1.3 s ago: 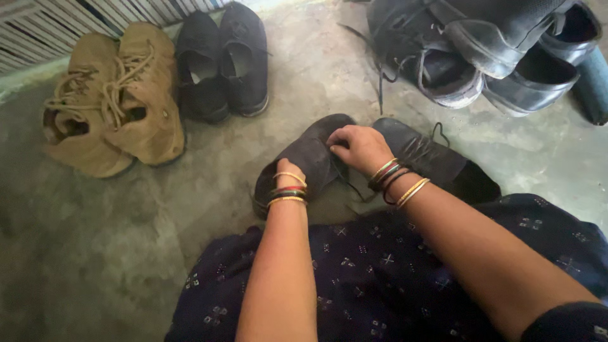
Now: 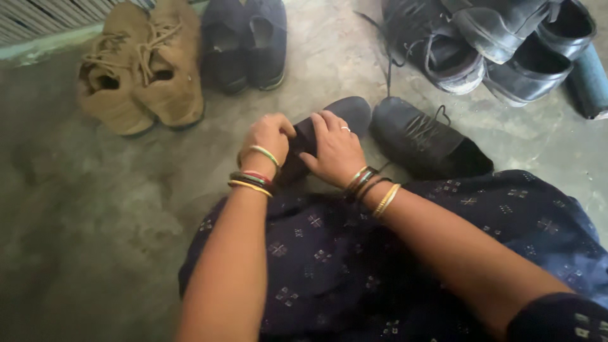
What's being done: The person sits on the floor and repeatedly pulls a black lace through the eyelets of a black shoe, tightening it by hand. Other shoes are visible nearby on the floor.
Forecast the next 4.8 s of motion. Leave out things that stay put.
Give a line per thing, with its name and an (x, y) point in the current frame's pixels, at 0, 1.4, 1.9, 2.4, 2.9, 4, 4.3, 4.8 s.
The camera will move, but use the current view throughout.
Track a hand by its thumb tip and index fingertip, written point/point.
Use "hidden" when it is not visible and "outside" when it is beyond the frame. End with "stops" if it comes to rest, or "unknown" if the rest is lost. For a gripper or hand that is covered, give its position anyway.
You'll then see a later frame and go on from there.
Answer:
black lace-up shoe: (312, 136) (306, 154) (313, 148) (313, 153) (293, 154) outside outside (154, 340)
black shoelace: hidden (316, 144) (355, 170) (354, 175) (334, 178) outside outside outside
left hand: (282, 131)/(292, 131) (298, 145)/(298, 142) (301, 150)/(301, 150) (303, 154)/(301, 153) (294, 158)/(292, 156) (163, 335)/(163, 305) (158, 317)/(154, 297) (177, 292)/(175, 275)
right hand: (303, 157)/(315, 114) (314, 139)/(313, 140) (335, 122)/(331, 113) (331, 132)/(323, 123) (302, 135)/(290, 128) outside outside outside

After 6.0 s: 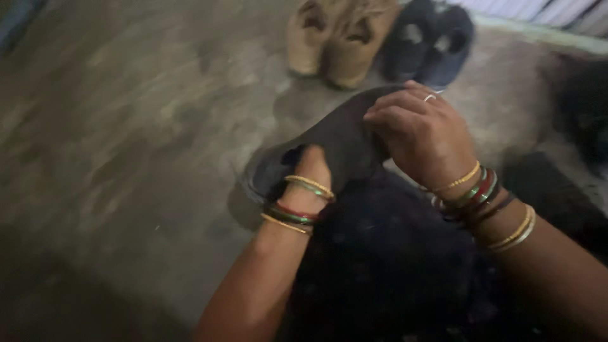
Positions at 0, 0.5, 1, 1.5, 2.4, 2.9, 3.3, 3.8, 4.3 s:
black lace-up shoe: (337, 141) (474, 134) (477, 149) (473, 151) stops
black shoelace: (418, 171) (499, 165) (494, 167) (487, 160) (488, 161) (483, 154) (489, 154) (493, 158) (491, 163)
left hand: (365, 145)/(364, 134) (452, 127)/(470, 129) (453, 134)/(461, 136) (459, 139)/(444, 148) (458, 137)/(436, 144) (458, 138)/(440, 145) (455, 139)/(436, 145) (453, 142)/(435, 149) (473, 128)/(479, 135)
right hand: (381, 124)/(372, 118) (538, 136)/(546, 136) (530, 153)/(534, 151) (520, 149)/(527, 146) (529, 149)/(543, 137) (509, 144)/(517, 141) (513, 147)/(521, 140) (510, 147)/(517, 139) (506, 145)/(509, 143)

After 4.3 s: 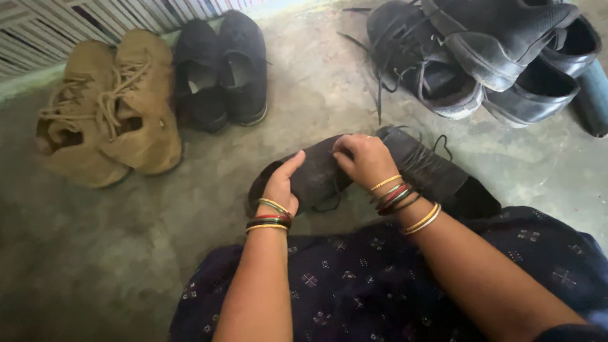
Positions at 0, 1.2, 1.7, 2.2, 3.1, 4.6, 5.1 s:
black lace-up shoe: (312, 174) (328, 177) (325, 177) (323, 174) (323, 174) (322, 176) (293, 205)
black shoelace: (334, 179) (341, 154) (341, 156) (344, 154) (336, 152) (343, 147) (373, 146)
left hand: (299, 153)/(312, 154) (320, 151)/(331, 152) (334, 156)/(334, 161) (342, 158)/(339, 160) (325, 149)/(333, 157) (342, 159)/(334, 164) (303, 194)/(289, 194)
right hand: (336, 155)/(337, 150) (344, 150)/(347, 148) (344, 151)/(347, 148) (348, 149)/(350, 143) (339, 149)/(342, 147) (342, 136)/(344, 135) (536, 51)/(539, 52)

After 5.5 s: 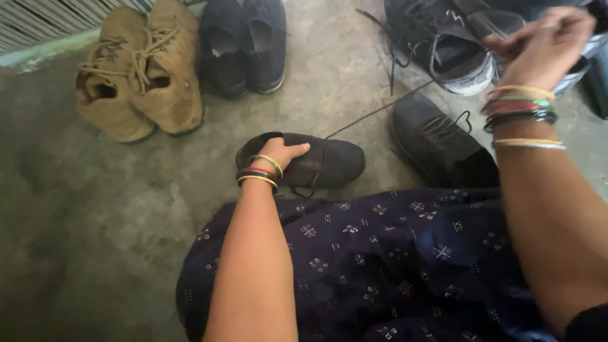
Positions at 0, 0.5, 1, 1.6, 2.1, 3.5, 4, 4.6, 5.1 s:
black lace-up shoe: (302, 161) (304, 159) (309, 163) (313, 165) (312, 166) (316, 169) stops
black shoelace: (371, 114) (334, 130) (333, 141) (335, 146) (333, 149) (333, 152) (333, 156) stops
left hand: (307, 147)/(282, 143) (307, 139)/(307, 142) (317, 144)/(304, 145) (321, 153)/(310, 152) (321, 165)/(305, 158) (325, 158)/(303, 150) (327, 170)/(307, 167) (322, 169)/(302, 162) (324, 165)/(306, 163)
right hand: (560, 11)/(555, 12) (351, 128)/(347, 124) (335, 138)/(333, 138) (338, 144)/(334, 142) (341, 153)/(329, 147) (338, 146)/(334, 147) (339, 156)/(334, 154) stops

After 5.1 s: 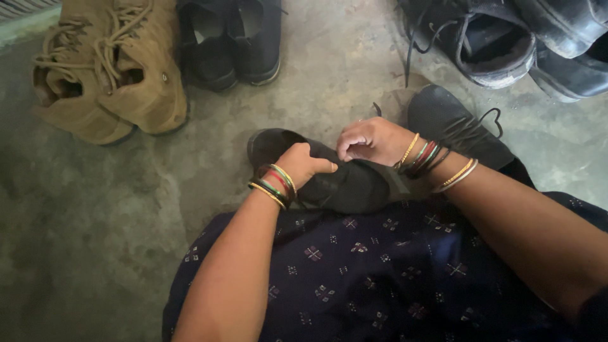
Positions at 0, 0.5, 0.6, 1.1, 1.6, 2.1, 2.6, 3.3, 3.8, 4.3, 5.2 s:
black lace-up shoe: (320, 172) (322, 172) (323, 172) (326, 171) (325, 169) (303, 136) (288, 130) (313, 138) (319, 130) (316, 133) (331, 155)
black shoelace: (344, 161) (347, 160) (347, 159) (350, 159) (343, 158) (370, 104) (376, 90) (342, 134) (348, 131) (346, 134) (356, 143)
left hand: (332, 167)/(312, 161) (336, 163)/(316, 160) (337, 161)/(319, 158) (341, 161)/(318, 158) (339, 152)/(318, 153) (295, 118)/(286, 131) (289, 123)/(282, 117) (320, 145)/(316, 128) (324, 141)/(320, 122) (319, 143)/(318, 125) (329, 160)/(333, 147)
right hand: (347, 156)/(343, 155) (351, 154)/(347, 155) (351, 155)/(349, 154) (351, 157)/(348, 154) (351, 157)/(345, 149) (438, 51)/(441, 54) (502, 31)/(512, 24) (360, 130)/(357, 124) (358, 142)/(358, 141) (356, 138)/(355, 134) (360, 138)/(359, 125)

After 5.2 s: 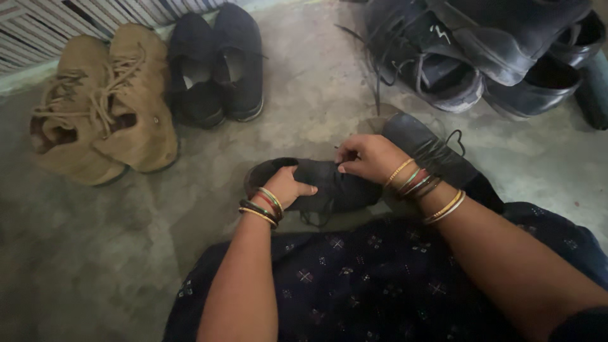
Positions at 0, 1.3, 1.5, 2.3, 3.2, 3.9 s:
black lace-up shoe: (317, 185) (319, 187) (318, 189) (321, 183) (319, 184) (331, 182)
black shoelace: (338, 174) (341, 169) (340, 165) (338, 168) (338, 163) (355, 139)
left hand: (316, 190)/(319, 178) (316, 187)/(321, 177) (317, 188)/(322, 178) (318, 184)/(312, 167) (319, 185)/(311, 166) (324, 180)/(319, 168)
right hand: (342, 170)/(340, 158) (351, 144)/(351, 139) (344, 147)/(347, 149) (337, 160)/(339, 152) (340, 145)/(346, 140) (366, 123)/(372, 118)

